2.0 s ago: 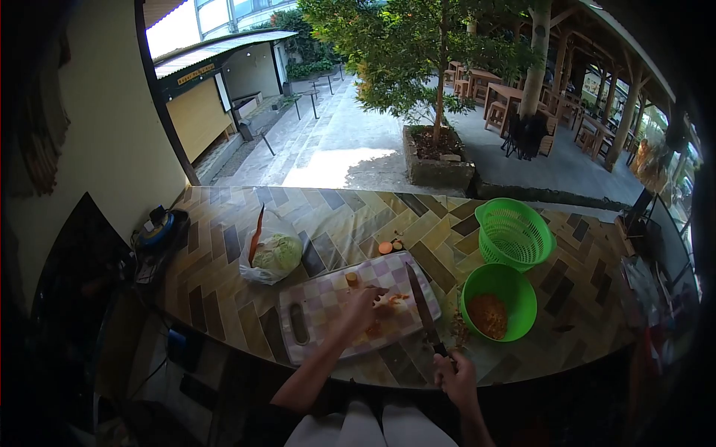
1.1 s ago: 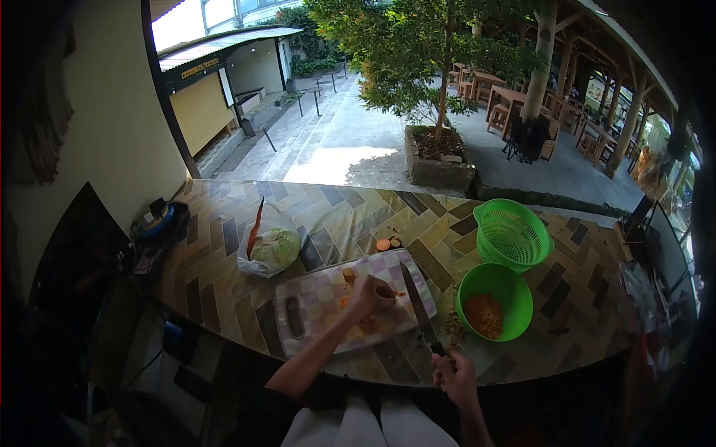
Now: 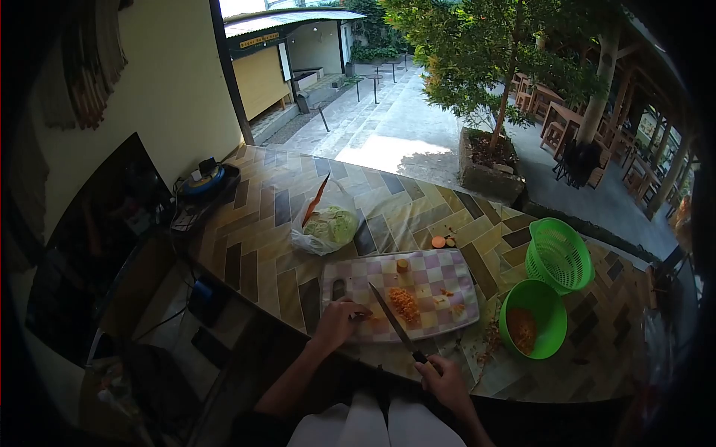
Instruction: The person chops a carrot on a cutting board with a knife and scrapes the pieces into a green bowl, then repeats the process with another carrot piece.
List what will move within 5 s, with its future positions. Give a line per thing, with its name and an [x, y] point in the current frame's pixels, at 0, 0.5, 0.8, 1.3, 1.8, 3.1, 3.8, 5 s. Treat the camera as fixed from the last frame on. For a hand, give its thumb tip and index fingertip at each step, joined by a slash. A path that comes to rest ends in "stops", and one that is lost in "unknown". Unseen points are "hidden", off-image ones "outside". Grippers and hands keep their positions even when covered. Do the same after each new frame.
thin carrot slices: [361, 316] [368, 317] [370, 319] stops
right hand: [418, 366]/[421, 372] [418, 367]/[421, 374] [416, 367]/[420, 375] [417, 370]/[421, 375] [420, 373]/[423, 379] [419, 374]/[427, 376] [416, 370]/[425, 374] [402, 358]/[411, 361]

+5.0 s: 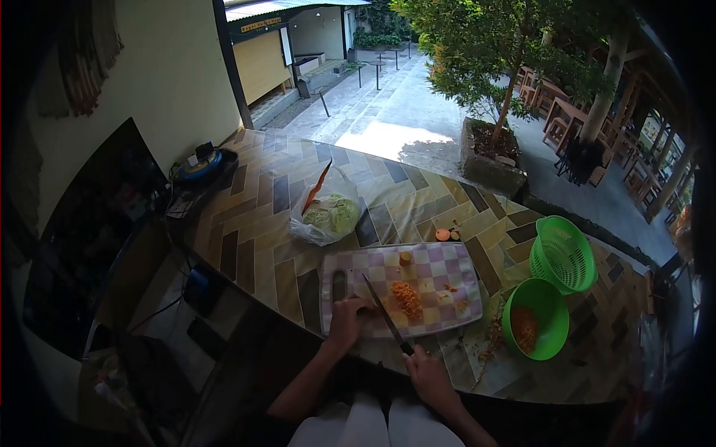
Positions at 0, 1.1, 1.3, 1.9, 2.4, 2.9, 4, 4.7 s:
kitchen knife: [390, 324] [427, 316] [428, 315] [492, 315] [496, 323] [491, 323] [485, 321] [477, 319]
thin carrot slices: [461, 304] [461, 304] [461, 304] [461, 304] [464, 305] [454, 296] [451, 296] [448, 285]
left hand: [369, 312]/[375, 306] [415, 298]/[416, 286] [414, 307]/[414, 299] [459, 313]/[468, 304] [459, 309]/[458, 307] [456, 303]/[460, 299] [450, 300]/[453, 300] [443, 285]/[446, 283]
right hand: [404, 356]/[412, 359] [432, 346]/[428, 360] [433, 346]/[428, 360] [487, 352]/[475, 364] [489, 363]/[477, 375] [485, 363]/[474, 375] [481, 360]/[469, 373] [475, 356]/[463, 371]

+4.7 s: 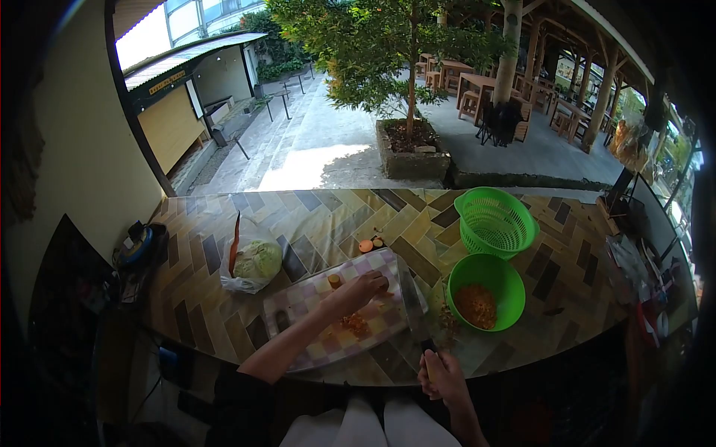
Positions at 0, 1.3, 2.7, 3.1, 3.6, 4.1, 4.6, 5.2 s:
kitchen knife: [416, 315] [426, 318] [340, 347] stops
thin carrot slices: [384, 292] [382, 289] [306, 329] [305, 330] [304, 331] [305, 331] stops
left hand: [377, 293]/[380, 291] [382, 288]/[383, 286] [304, 330]/[307, 322] [311, 331]/[311, 322] [308, 332]/[306, 322] [307, 332]/[309, 323] [308, 330]/[309, 321] [313, 337]/[311, 328]
right hand: [428, 350]/[423, 366] [436, 355]/[429, 368] [364, 378]/[373, 379] [364, 379]/[373, 381] [368, 380]/[377, 382] stops

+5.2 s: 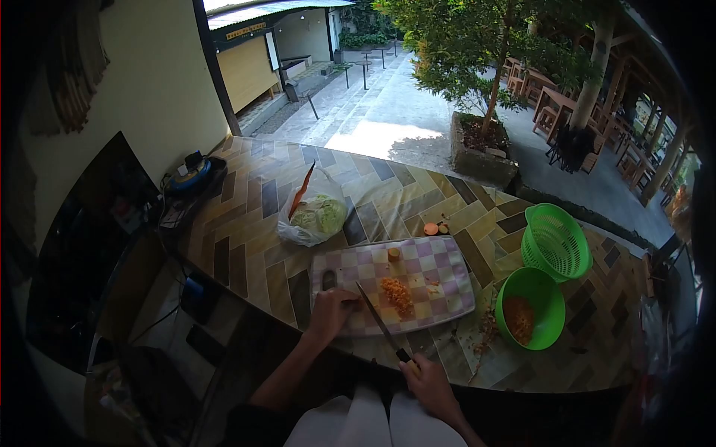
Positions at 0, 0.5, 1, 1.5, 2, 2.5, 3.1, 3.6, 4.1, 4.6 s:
kitchen knife: [384, 329] [386, 325] [382, 328] [378, 325] [377, 328] [378, 316] [367, 315] [363, 322] [366, 325] [397, 314]
left hand: [357, 305]/[358, 296] [357, 304]/[357, 298] [356, 306]/[358, 299] [358, 305]/[357, 299] [353, 305]/[354, 297] [352, 309]/[357, 301] [349, 312]/[353, 302] [351, 310]/[335, 302] [351, 308]/[335, 303] [380, 300]/[375, 298]
right hand: [401, 365]/[409, 370] [401, 362]/[409, 367] [397, 363]/[405, 369] [389, 355]/[400, 356] [387, 359]/[398, 359] [388, 350]/[396, 353] [379, 349]/[388, 353] [374, 357]/[383, 359] [376, 357]/[388, 357] [403, 346]/[414, 353]

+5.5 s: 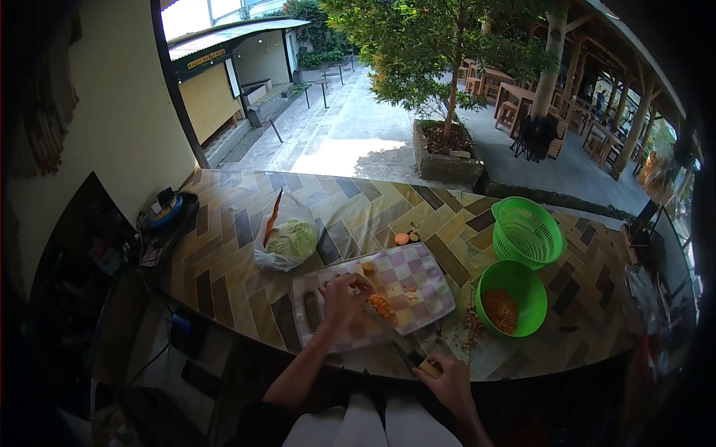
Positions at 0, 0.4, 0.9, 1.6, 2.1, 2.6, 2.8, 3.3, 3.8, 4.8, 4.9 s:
kitchen knife: [394, 335] [435, 314] [440, 318] [436, 313] [393, 335] [385, 333] [386, 334] [379, 334] [377, 338] [369, 338] [368, 338]
small carrot sliver: [409, 291] [409, 292] [409, 293] [396, 286] [350, 314] [350, 310] [350, 313] [346, 314] stops
left hand: [373, 296]/[367, 286] [402, 296]/[404, 283] [400, 295]/[411, 293] [395, 290]/[398, 286] [347, 317]/[347, 315] [346, 311]/[349, 310] [345, 314]/[349, 310] [340, 320]/[346, 312] [340, 319]/[346, 312] [347, 317]/[347, 310] [347, 316]/[347, 311]
right hand: [416, 370]/[425, 363] [445, 353]/[444, 359] [449, 356]/[447, 362] [448, 351]/[446, 357] [416, 368]/[418, 373] [410, 369]/[413, 373] [411, 369]/[413, 375] [405, 370]/[408, 374] [400, 373]/[404, 377] [387, 374]/[395, 375] [386, 374]/[395, 374]

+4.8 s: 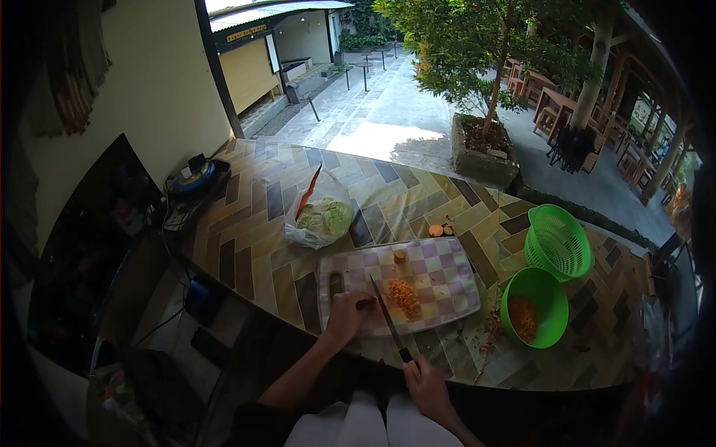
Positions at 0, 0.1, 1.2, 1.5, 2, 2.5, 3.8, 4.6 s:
kitchen knife: [392, 327] [391, 328] [387, 326] [393, 323] [421, 326] [427, 326] [420, 320] [414, 320]
left hand: [372, 303]/[373, 297] [372, 303]/[373, 297] [371, 304]/[371, 298] [370, 306]/[370, 300] [395, 295]/[392, 292] [402, 287]/[405, 275] [411, 300]/[415, 280] [395, 298]/[400, 283]
right hand: [404, 367]/[411, 369] [404, 367]/[412, 369] [397, 359]/[407, 360] [401, 353]/[412, 353] [429, 358]/[429, 367] [439, 359]/[434, 371] [429, 339]/[422, 356] [423, 342]/[418, 359]

